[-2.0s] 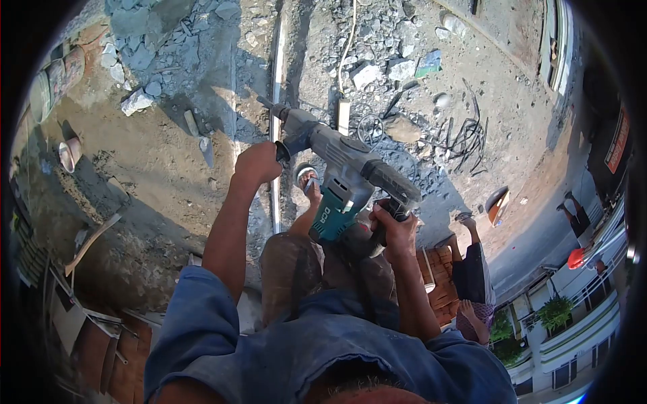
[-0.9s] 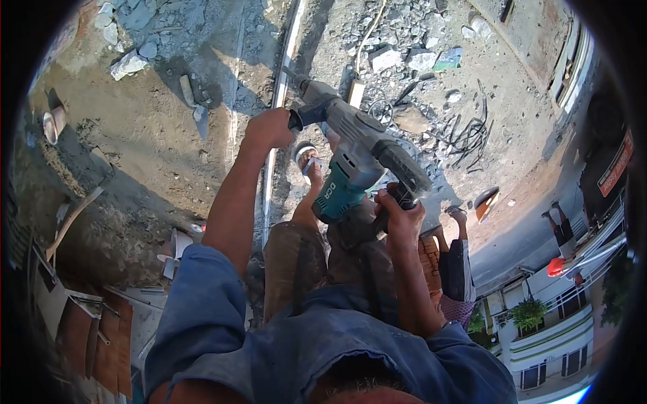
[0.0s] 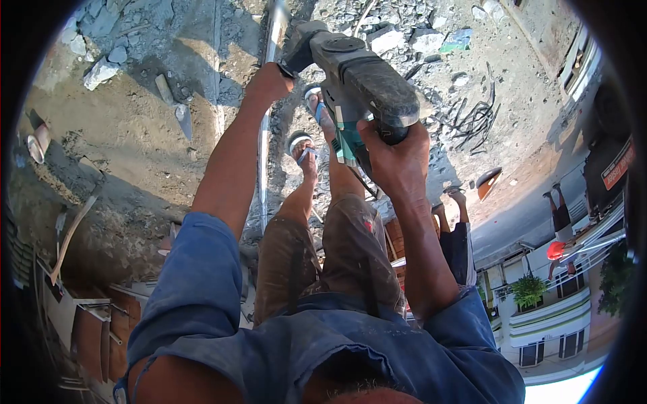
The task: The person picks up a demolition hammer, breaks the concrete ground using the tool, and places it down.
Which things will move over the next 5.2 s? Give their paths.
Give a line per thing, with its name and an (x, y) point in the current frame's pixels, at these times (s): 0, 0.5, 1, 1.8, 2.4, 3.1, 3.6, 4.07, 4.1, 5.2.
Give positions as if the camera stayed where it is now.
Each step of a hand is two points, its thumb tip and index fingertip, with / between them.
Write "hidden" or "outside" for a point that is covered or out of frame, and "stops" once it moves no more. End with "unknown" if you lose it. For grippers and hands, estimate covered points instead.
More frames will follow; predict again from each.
teal and gray demolition hammer: (356, 83) (345, 42) (342, 31) (328, 89) (354, 63) (340, 72) (347, 60) (374, 52) (374, 53) (382, 8)
left hand: (293, 78)/(281, 75) (293, 60)/(293, 62) (291, 59)/(291, 58) (297, 83)/(290, 87) (298, 72)/(286, 78) (290, 82)/(280, 90) (292, 72)/(280, 78) (305, 65)/(294, 69) (306, 65)/(294, 70) (300, 29)/(285, 38)
right hand: (365, 119)/(376, 111) (333, 50)/(355, 52) (325, 19)/(344, 27) (325, 125)/(343, 110) (366, 91)/(381, 79) (351, 116)/(364, 101) (357, 85)/(371, 75) (406, 69)/(413, 67) (406, 69)/(414, 67) outside

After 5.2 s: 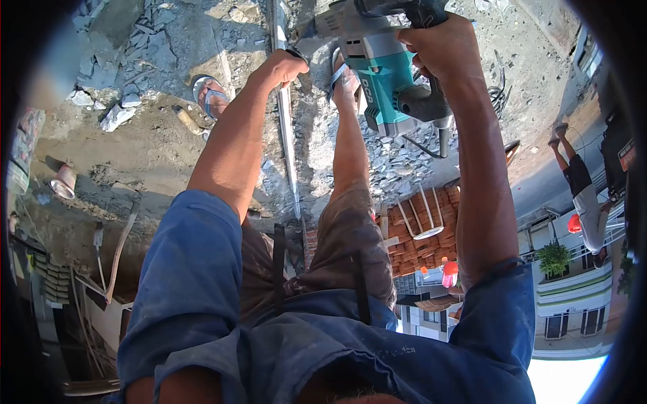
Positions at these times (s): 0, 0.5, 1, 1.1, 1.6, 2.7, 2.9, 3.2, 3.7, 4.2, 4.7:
teal and gray demolition hammer: (379, 50) (398, 62) (416, 75) (396, 76) (385, 116) (346, 59) (340, 49) (319, 31) outside (416, 8) (362, 88)

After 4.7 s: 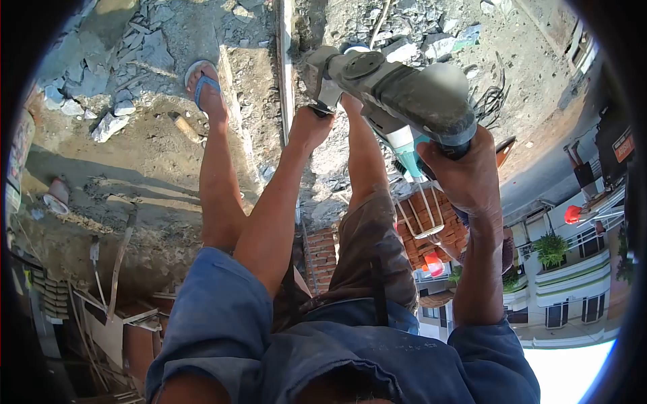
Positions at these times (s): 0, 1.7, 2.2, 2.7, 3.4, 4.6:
teal and gray demolition hammer: (389, 96) (432, 4) outside outside outside outside
left hand: (334, 114)/(325, 118) (318, 19)/(301, 25) unknown
right hand: (425, 137)/(428, 124) outside unknown

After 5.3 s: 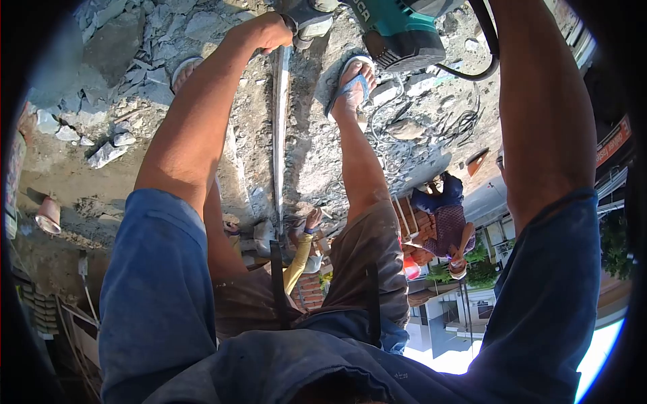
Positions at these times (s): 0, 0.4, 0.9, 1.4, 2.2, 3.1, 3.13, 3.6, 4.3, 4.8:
teal and gray demolition hammer: (396, 22) (354, 90) (394, 166) (397, 146) (389, 61) (389, 32) (391, 40) (378, 152) (375, 172) (383, 138)
left hand: (282, 44)/(268, 46) (300, 112)/(290, 113) (330, 153)/(320, 151) (315, 126)/(303, 125) (302, 81)/(292, 85) (286, 48)/(274, 51) (289, 52)/(275, 56) (318, 149)/(307, 151) (327, 144)/(315, 145) (333, 128)/(322, 127)
right hand: (362, 10)/(366, 16) (375, 119)/(387, 102) (411, 245)/(418, 229) (414, 214)/(427, 195) (410, 63)/(428, 68) outside outside (399, 220)/(406, 199) (399, 246)/(406, 223) (420, 197)/(425, 181)

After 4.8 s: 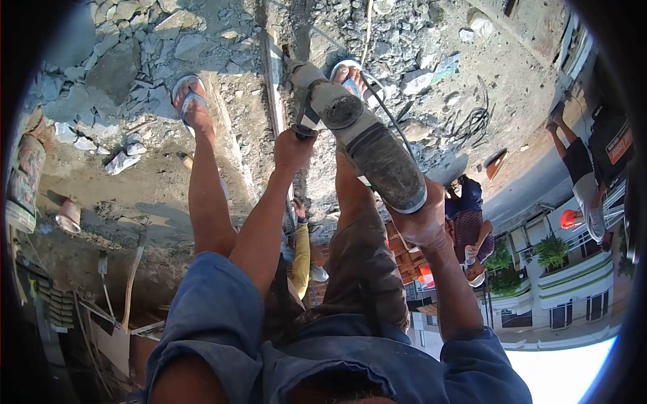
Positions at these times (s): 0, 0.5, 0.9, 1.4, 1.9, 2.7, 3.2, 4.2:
teal and gray demolition hammer: (359, 136) (377, 136) (371, 145) (354, 108) (363, 18) (363, 156) (331, 107) (359, 92)
left hand: (317, 131)/(308, 131) (318, 135)/(307, 136) (300, 130)/(289, 130) (263, 89)/(256, 90) (247, 15)/(242, 19) (317, 133)/(307, 135) (297, 112)/(288, 115) (309, 105)/(303, 107)
right hand: (387, 193)/(394, 176) (405, 196)/(410, 180) (390, 220)/(403, 200) (357, 169)/(374, 163) unknown

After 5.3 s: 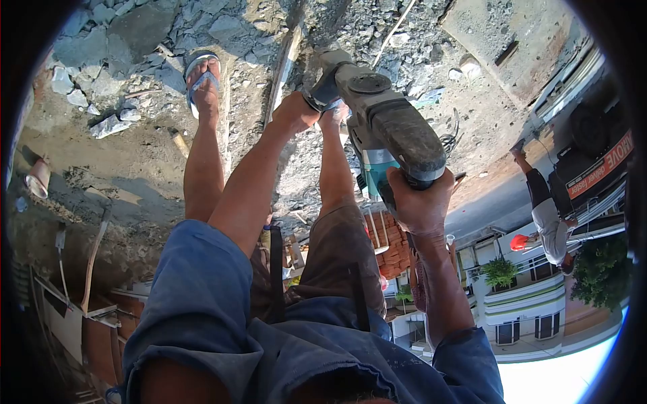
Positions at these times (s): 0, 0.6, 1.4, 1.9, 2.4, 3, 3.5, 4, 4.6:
teal and gray demolition hammer: (379, 111) (373, 124) (396, 113) (414, 91) (414, 90) (389, 106) (382, 101) (378, 100) (384, 111)
left hand: (317, 106)/(307, 108) (307, 112)/(298, 112) (327, 106)/(323, 104) (330, 90)/(323, 102) (335, 82)/(319, 89) (331, 70)/(314, 73) (328, 65)/(308, 65) (315, 60)/(297, 60) (306, 61)/(291, 61)
right hand: (392, 166)/(398, 156) (381, 176)/(390, 169) (421, 154)/(425, 147) (443, 101)/(451, 104) (463, 76)/(463, 79) (346, 94)/(349, 95) (328, 104)/(331, 103) (324, 106)/(327, 104) (438, 38)/(432, 52)

